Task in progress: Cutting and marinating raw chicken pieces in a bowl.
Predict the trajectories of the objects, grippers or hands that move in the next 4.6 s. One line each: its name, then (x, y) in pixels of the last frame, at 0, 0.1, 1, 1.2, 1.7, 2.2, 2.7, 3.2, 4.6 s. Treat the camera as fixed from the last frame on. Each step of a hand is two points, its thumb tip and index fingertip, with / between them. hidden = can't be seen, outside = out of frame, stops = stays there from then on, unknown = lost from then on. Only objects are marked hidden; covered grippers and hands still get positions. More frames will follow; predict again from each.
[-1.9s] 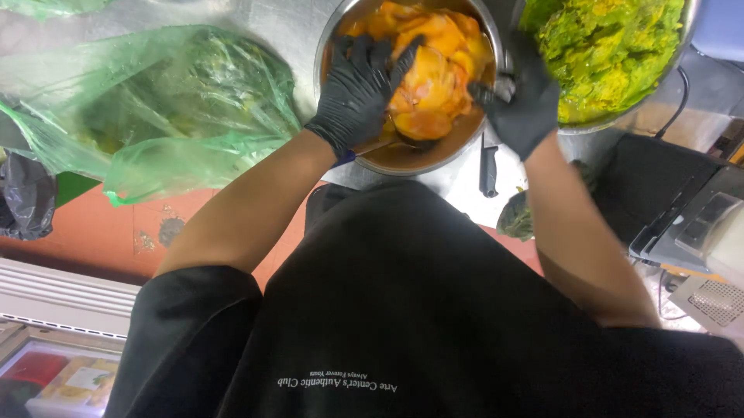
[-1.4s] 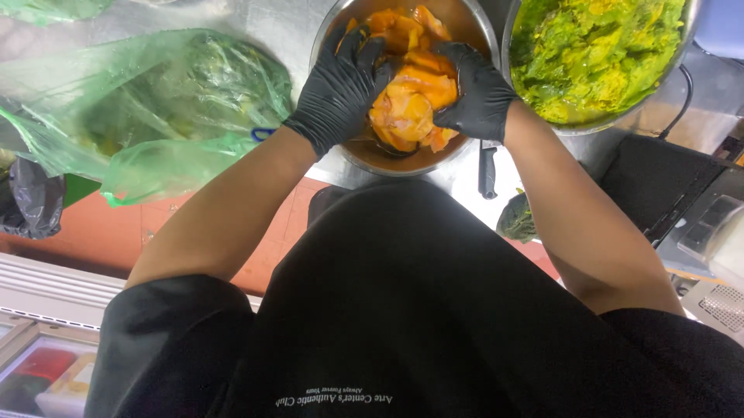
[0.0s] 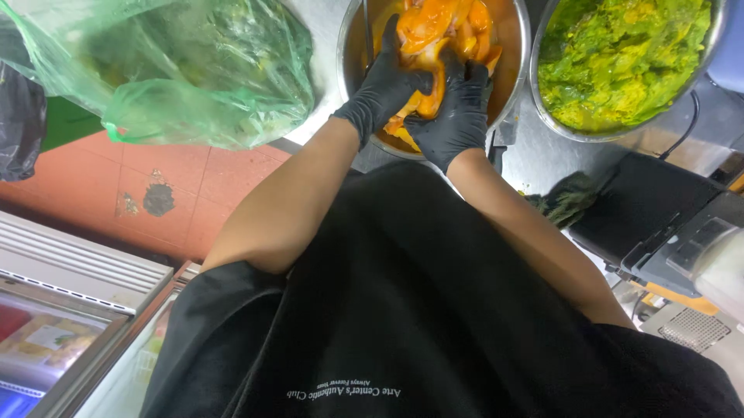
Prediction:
orange marinated raw chicken: (439, 49) (436, 52) (427, 66) (439, 66) (431, 76) (422, 72) (428, 66) (444, 58) (439, 55)
left hand: (427, 87)/(391, 14) (425, 83)/(392, 14) (417, 89)/(404, 20) (419, 90)/(412, 20) (423, 99)/(390, 24) (430, 114)/(391, 26) (434, 100)/(380, 22) (439, 106)/(411, 22) (437, 114)/(447, 70)
right hand: (407, 119)/(452, 54) (405, 119)/(450, 52) (393, 114)/(452, 54) (401, 120)/(461, 62) (444, 119)/(459, 79) (441, 99)/(446, 72) (462, 119)/(485, 78) (460, 90)/(471, 45) (473, 20)/(475, 6)

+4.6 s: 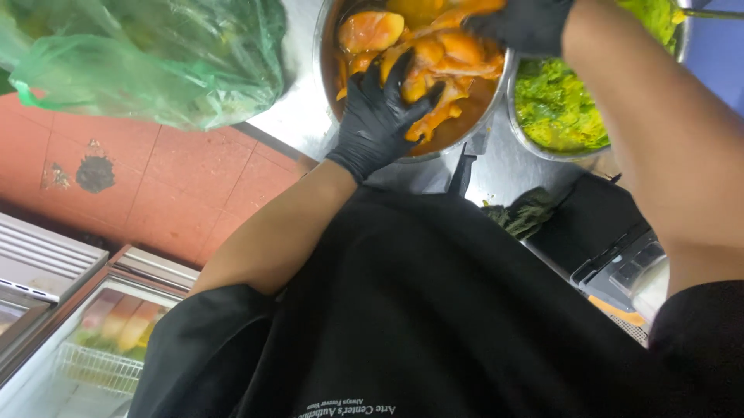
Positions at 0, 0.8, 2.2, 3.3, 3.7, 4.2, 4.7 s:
orange marinated raw chicken: (435, 63) (422, 72) (421, 75) (423, 81) (430, 83) (420, 68) (409, 67)
blue-handled metal ladle: hidden hidden (517, 42) (501, 29) (511, 28) (510, 37) (566, 75)
left hand: (426, 124)/(443, 81) (418, 117)/(439, 94) (405, 131)/(432, 111) (411, 88)/(398, 36) (408, 83)/(398, 37) (422, 97)/(373, 19) (388, 64)/(345, 22)
right hand: (475, 31)/(478, 15) (464, 95)/(434, 46) (511, 35)/(469, 5) (451, 73)/(470, 39) (455, 78)/(470, 61) (460, 69)/(469, 57) (452, 32)/(472, 16)

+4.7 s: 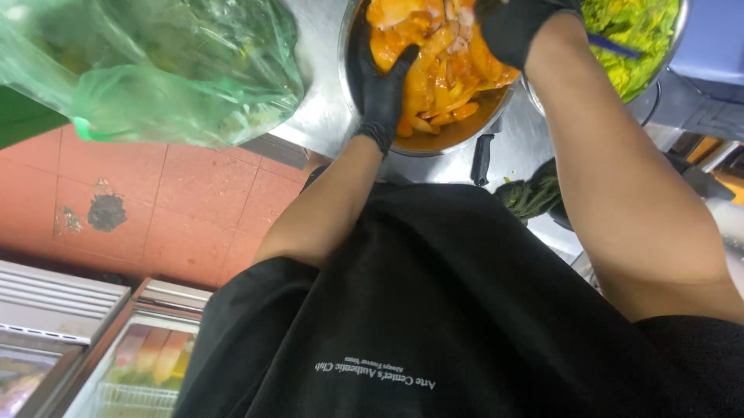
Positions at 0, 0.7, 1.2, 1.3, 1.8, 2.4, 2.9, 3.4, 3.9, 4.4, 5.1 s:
orange marinated raw chicken: (437, 58) (433, 64) (425, 57) (422, 52) (414, 47) (412, 49) (414, 51) (420, 62) (435, 76) (444, 91) (458, 85)
blue-handled metal ladle: (587, 38) (527, 28) stops
steel bowl of orange marinade: (432, 63) (432, 63) (432, 63) (432, 63) (432, 63) (432, 63) (432, 63) (432, 63) (432, 63) (409, 82) (426, 78)
left hand: (420, 58)/(370, 28) (413, 59)/(363, 48) (411, 60)/(368, 46) (407, 60)/(371, 49) (405, 76)/(367, 38) (403, 30)/(382, 16) (408, 34)/(393, 20) (411, 33)/(391, 21) (414, 32)/(388, 19) (393, 41)/(395, 41) (416, 102)/(396, 51)
right hand: (475, 18)/(490, 1) (472, 61)/(502, 28) (425, 102)/(463, 40) (419, 101)/(465, 40) (422, 99)/(461, 40) (406, 117)/(430, 42) (402, 101)/(425, 54) (417, 98)/(433, 56) (443, 101)/(460, 61) (552, 91)/(523, 81) (497, 106)/(532, 77)

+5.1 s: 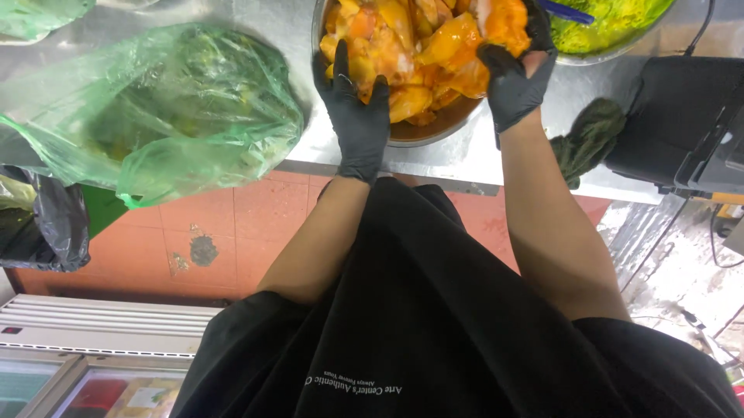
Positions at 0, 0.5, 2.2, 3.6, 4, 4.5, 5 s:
orange marinated raw chicken: (424, 49) (441, 61) (428, 71) (406, 70) stops
left hand: (385, 82)/(343, 38) (450, 77)/(432, 53) (453, 65)/(447, 47) (441, 45)/(435, 37) (434, 35)/(422, 32) unknown
right hand: (482, 55)/(509, 9) (512, 85)/(536, 47) unknown

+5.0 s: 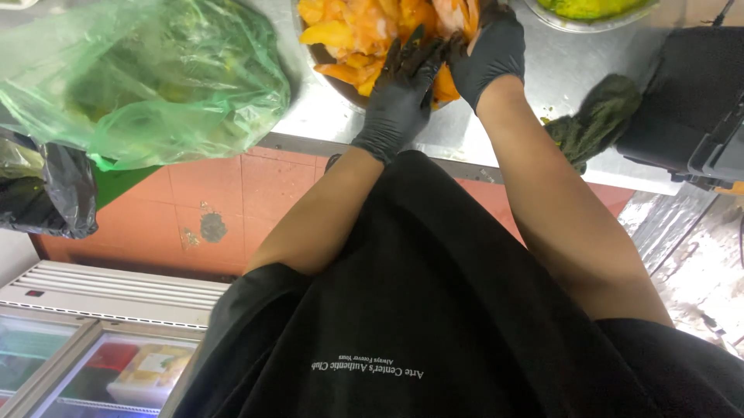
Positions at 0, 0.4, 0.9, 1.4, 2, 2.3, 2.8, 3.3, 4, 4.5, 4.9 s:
orange marinated raw chicken: (386, 33) (351, 24) (359, 10) (352, 5) (347, 2) outside outside outside (356, 3) (355, 10) (352, 22)
steel bowl of orange marinade: (391, 21) (360, 9) (372, 1) (367, 11) stops
left hand: (431, 87)/(438, 46) (301, 49)/(278, 21) (307, 43)/(301, 19) (301, 23)/(294, 10) outside (338, 4)/outside (345, 14)/outside (350, 17)/outside (340, 0)/outside (333, 5)/outside (328, 3)/outside
right hand: (454, 41)/(473, 5) (381, 49)/outside (321, 57)/outside (317, 73)/(301, 20) (345, 33)/outside (356, 24)/outside (347, 27)/outside (356, 28)/outside (335, 27)/outside (340, 23)/outside (344, 32)/outside

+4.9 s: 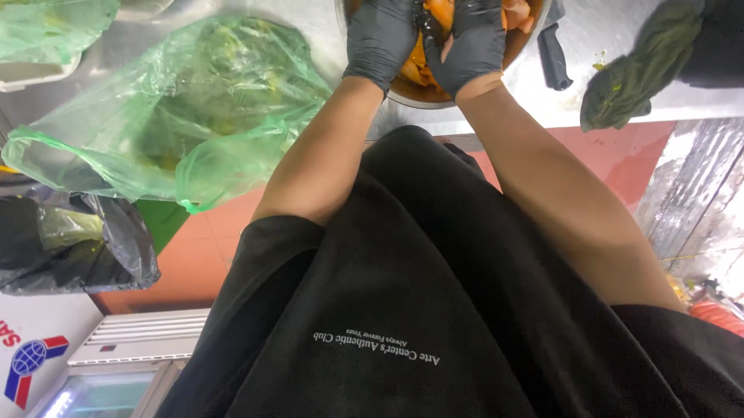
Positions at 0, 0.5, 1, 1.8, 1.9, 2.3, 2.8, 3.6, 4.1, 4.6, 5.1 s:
orange marinated raw chicken: (437, 21) (456, 30) (450, 20) (442, 17) (443, 20) (464, 8) (469, 9) (469, 12) (466, 12) (471, 13) (474, 24)
steel bowl of orange marinade: (442, 14) (442, 14) (442, 14) (442, 14) (442, 14) (442, 14) (442, 14) (475, 12) (469, 18) (478, 19) (480, 21)
left hand: (408, 8)/outside outside (406, 2)/outside outside outside outside (419, 18)/outside (445, 17)/outside (452, 1)/outside (443, 22)/outside (435, 40)/outside
right hand: (432, 32)/outside (493, 4)/outside (485, 10)/outside (450, 7)/outside (455, 15)/outside (476, 76)/(482, 21) (464, 86)/outside (483, 62)/outside (469, 83)/(496, 5) (464, 90)/(480, 19) (467, 88)/(481, 30)

